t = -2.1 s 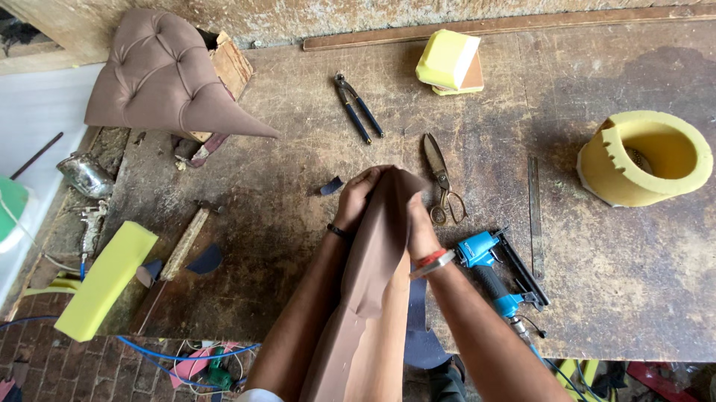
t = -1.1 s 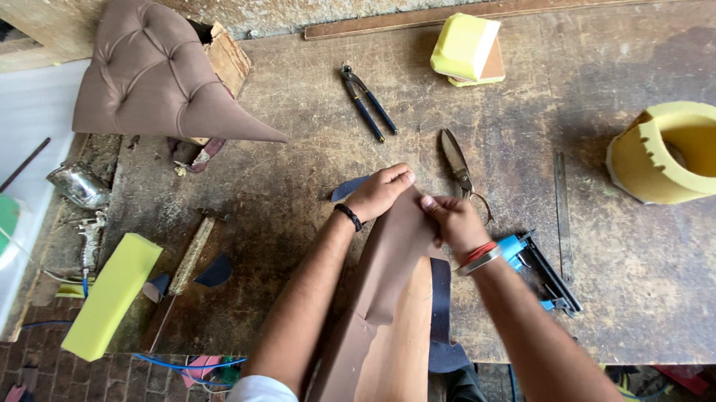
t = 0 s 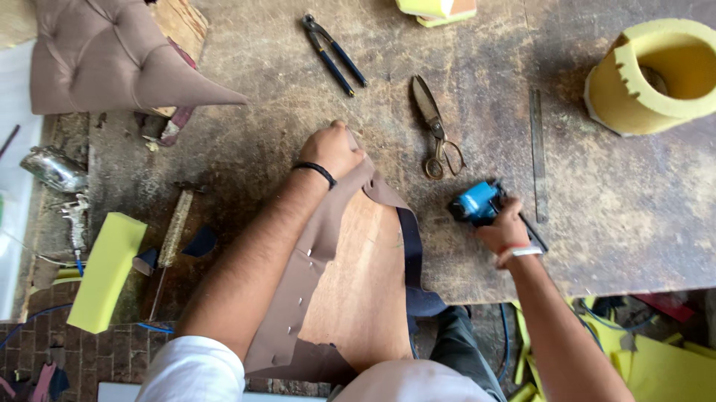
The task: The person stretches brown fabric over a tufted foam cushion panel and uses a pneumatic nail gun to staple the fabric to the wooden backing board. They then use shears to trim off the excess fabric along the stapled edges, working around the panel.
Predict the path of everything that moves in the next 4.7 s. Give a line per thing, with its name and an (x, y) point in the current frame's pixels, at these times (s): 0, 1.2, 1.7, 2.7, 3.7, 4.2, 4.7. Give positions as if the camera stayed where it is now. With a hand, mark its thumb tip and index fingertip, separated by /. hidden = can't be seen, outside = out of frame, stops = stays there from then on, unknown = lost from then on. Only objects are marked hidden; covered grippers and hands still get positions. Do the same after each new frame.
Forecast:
brown fabric-covered cushion panel with wooden backing: (347, 279) (331, 252) (335, 248) (315, 240) (309, 249) stops
blue pneumatic staple gun: (492, 212) (397, 194) (535, 225) (404, 279) outside outside outside
left hand: (361, 154)/(338, 130) (328, 155)/(326, 143) (461, 224)/(460, 164) (275, 175)/(258, 191) (389, 379)/(404, 348) (314, 382)/(328, 371) (154, 358)/(174, 356)
right hand: (475, 226)/(507, 198) (392, 216)/(407, 210) (498, 199)/(479, 193) (456, 254)/(439, 238) (517, 338)/(494, 311) (351, 398)/(345, 355) (165, 329)/(168, 297)

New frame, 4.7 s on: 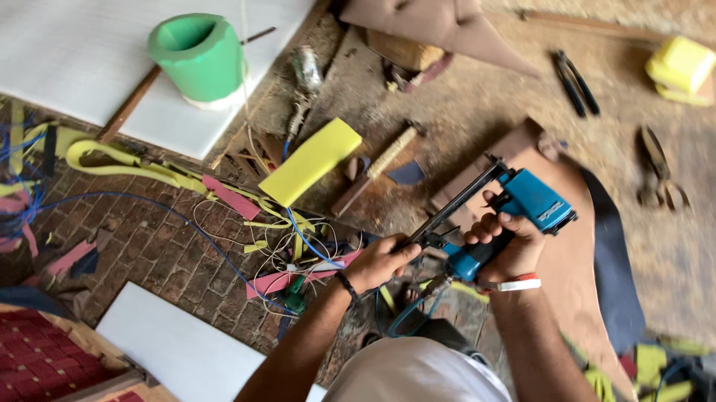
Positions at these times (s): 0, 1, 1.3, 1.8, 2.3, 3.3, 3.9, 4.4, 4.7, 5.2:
blue pneumatic staple gun: (509, 218) (251, 39) (250, 54) (251, 51) (272, 66) (243, 71) (295, 91) (515, 191) (589, 245) (657, 262)
strip of staples: hidden hidden hidden hidden (187, 37) (167, 4) (305, 78) hidden hidden hidden
left hand: (418, 248)/(414, 259) (179, 45)/(174, 36) (204, 50)/(207, 51) (226, 63)/(226, 66) (197, 34)/(185, 32) outside (311, 67)/(324, 60) (414, 179)/(434, 185) (513, 205)/(509, 228) (567, 226)/(558, 273)
right hand: (504, 217)/(487, 197) (297, 69)/(295, 67) (291, 81)/(291, 79) (288, 83)/(290, 80) (308, 97)/(312, 92) (288, 102)/(289, 98) (331, 131)/(328, 117) (517, 234)/(520, 208) (567, 264)/(559, 239) (629, 270)/(607, 248)

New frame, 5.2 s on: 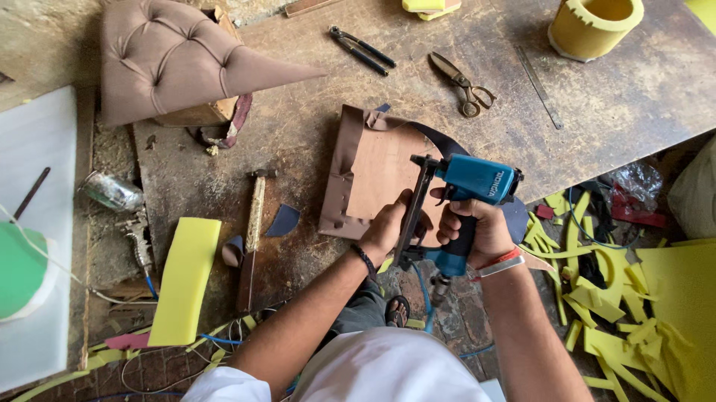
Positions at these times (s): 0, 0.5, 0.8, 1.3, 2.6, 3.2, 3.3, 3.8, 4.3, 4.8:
brown fabric-covered cushion panel with wooden backing: (397, 173) (407, 197) (411, 206) (408, 201) (421, 206) (430, 202) (431, 203) (431, 209) (408, 190) (414, 197)
blue pneumatic staple gun: (459, 201) (455, 169) (457, 144) (503, 93) (503, 93) (496, 92) (478, 95) (448, 116) (481, 116) (485, 125)
left hand: (406, 190)/(427, 226) (355, 156)/(332, 145) (364, 162)/(355, 162) (375, 170)/(360, 156) (391, 107)/(387, 108) (404, 103)/(396, 105) (408, 101)/(397, 102) (414, 101)/(405, 104) (378, 74)/(367, 74) (401, 72)/(390, 72)
right hand: (456, 207)/(436, 195) (445, 187)/(449, 181) (456, 172)/(467, 147) (434, 94)/(437, 83) (452, 102)/(453, 112) (487, 128)/(499, 130) (472, 136)/(483, 126) (454, 143)/(464, 141) (470, 137)/(486, 121) (392, 128)/(400, 143)

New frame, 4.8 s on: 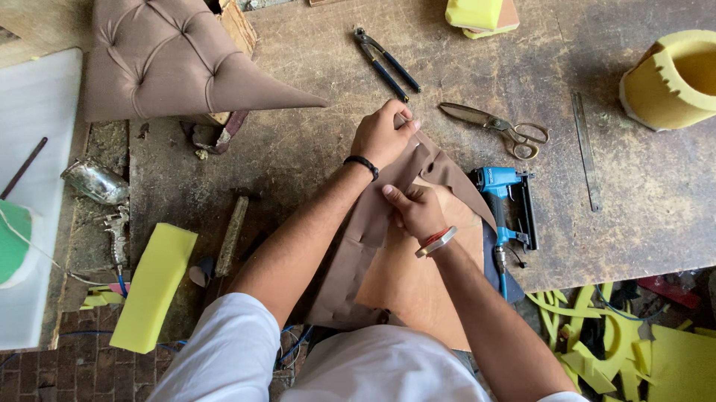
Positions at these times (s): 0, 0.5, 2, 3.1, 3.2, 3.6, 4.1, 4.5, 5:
brown fabric-covered cushion panel with wooden backing: (408, 251) (407, 241) (423, 264) (415, 264) (399, 248) (357, 219) (360, 208) (373, 209) (368, 212)
blue pneumatic staple gun: (506, 204) (506, 204) (430, 185) (434, 242) (464, 235) (574, 229) (582, 206) stops
left hand: (416, 123)/(405, 118) (373, 184)/(397, 187) (408, 213)/(398, 162) (363, 222)/(368, 226) (336, 219)/(341, 212) (266, 216)/(255, 208) (471, 259)/(479, 226) (462, 253)/(470, 233) (456, 270)/(465, 254)
right hand: (390, 188)/(397, 207) (405, 207)/(412, 228) (428, 207)/(446, 204) (424, 262)/(442, 258) (451, 256)/(469, 253) (552, 245)/(572, 228) (530, 225)/(532, 204) (472, 231)/(478, 208) (479, 194)/(491, 178)

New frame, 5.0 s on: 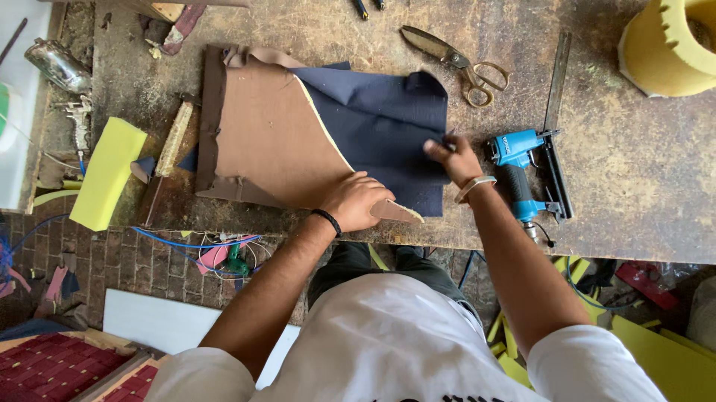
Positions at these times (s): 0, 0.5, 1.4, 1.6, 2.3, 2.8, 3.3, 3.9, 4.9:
brown fabric-covered cushion panel with wooden backing: (296, 140) (303, 131) (310, 137) (312, 140) (327, 54) (233, 117) (286, 136) (277, 133) (277, 126)
left hand: (377, 216)/(390, 201) (383, 203)/(393, 186) (410, 206)/(421, 183) (410, 203)/(419, 169) (372, 120)/(340, 86) (291, 214)/(318, 196) (295, 227)/(274, 215) (294, 163)/(295, 143) (307, 162)/(305, 145)
right hand: (424, 140)/(449, 125) (431, 173)/(450, 148) (452, 203)/(464, 195) (454, 196)/(457, 185) outside (326, 226)/(297, 223) (375, 211)/(373, 199) (326, 206)/(326, 197) (313, 145)/(309, 146)

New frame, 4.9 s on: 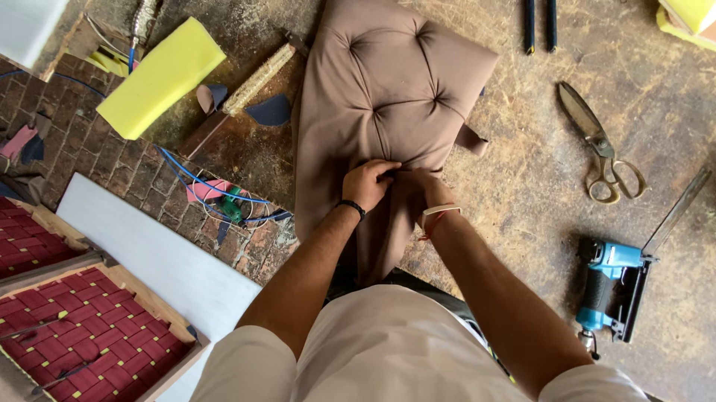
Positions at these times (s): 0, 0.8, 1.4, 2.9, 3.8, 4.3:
brown fabric-covered cushion panel with wooden backing: (380, 128) (381, 133) (384, 133) (396, 134) (520, 109) (508, 111)
left hand: (392, 179)/(399, 161) (398, 180)/(393, 174) (414, 213)/(423, 174) (366, 271)/(375, 251) (463, 103)/(474, 100) (476, 118)/(450, 98)
right hand: (410, 167)/(403, 164) (421, 189)/(421, 180) (434, 189)/(430, 180) (431, 183)/(429, 176) (500, 140)/(491, 138) (476, 139)/(476, 139)

